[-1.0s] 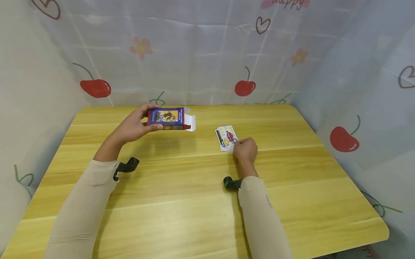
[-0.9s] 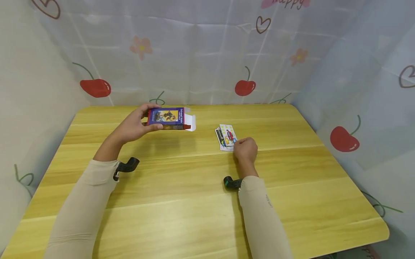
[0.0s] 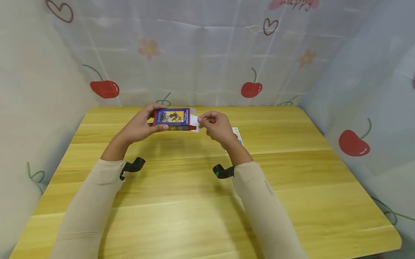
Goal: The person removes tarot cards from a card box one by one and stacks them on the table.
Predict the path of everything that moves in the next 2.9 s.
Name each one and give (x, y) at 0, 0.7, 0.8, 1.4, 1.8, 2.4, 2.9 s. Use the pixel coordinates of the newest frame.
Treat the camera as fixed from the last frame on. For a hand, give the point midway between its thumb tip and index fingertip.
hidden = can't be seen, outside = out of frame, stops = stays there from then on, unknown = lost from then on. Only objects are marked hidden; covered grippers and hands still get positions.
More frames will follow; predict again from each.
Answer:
white tarot card with red-robed figure: hidden hidden (192, 120) (199, 123) (202, 125) (219, 121) (233, 134)

